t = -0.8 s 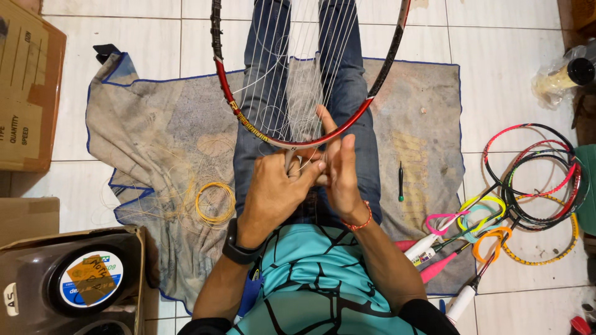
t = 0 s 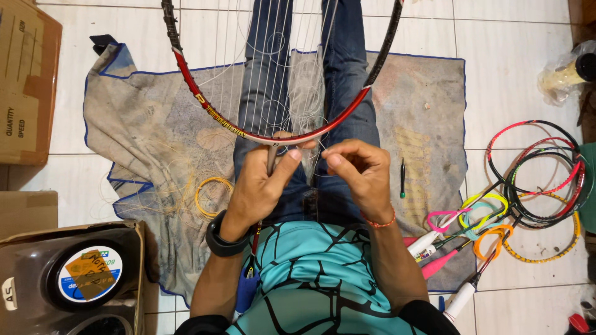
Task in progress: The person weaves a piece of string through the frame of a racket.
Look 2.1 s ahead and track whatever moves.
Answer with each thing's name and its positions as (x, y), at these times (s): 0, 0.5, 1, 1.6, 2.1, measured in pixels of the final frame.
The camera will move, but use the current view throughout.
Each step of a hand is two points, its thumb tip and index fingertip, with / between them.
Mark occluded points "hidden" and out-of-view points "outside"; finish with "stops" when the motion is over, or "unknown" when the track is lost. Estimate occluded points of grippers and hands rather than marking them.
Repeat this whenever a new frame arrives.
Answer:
red and black badminton racket: (279, 56) (296, 64) (312, 71) (331, 97) (336, 110)
white racket string: (319, 154) (315, 159) (319, 153) (409, 101) (423, 85)
left hand: (300, 148)/(306, 168) (298, 163)/(306, 158) (305, 169)/(316, 166) (300, 220)/(299, 230) (299, 229)/(300, 238)
right hand: (328, 156)/(324, 154) (323, 163)/(322, 161) (328, 157)/(322, 146) (431, 82)/(418, 80) (450, 64)/(439, 62)

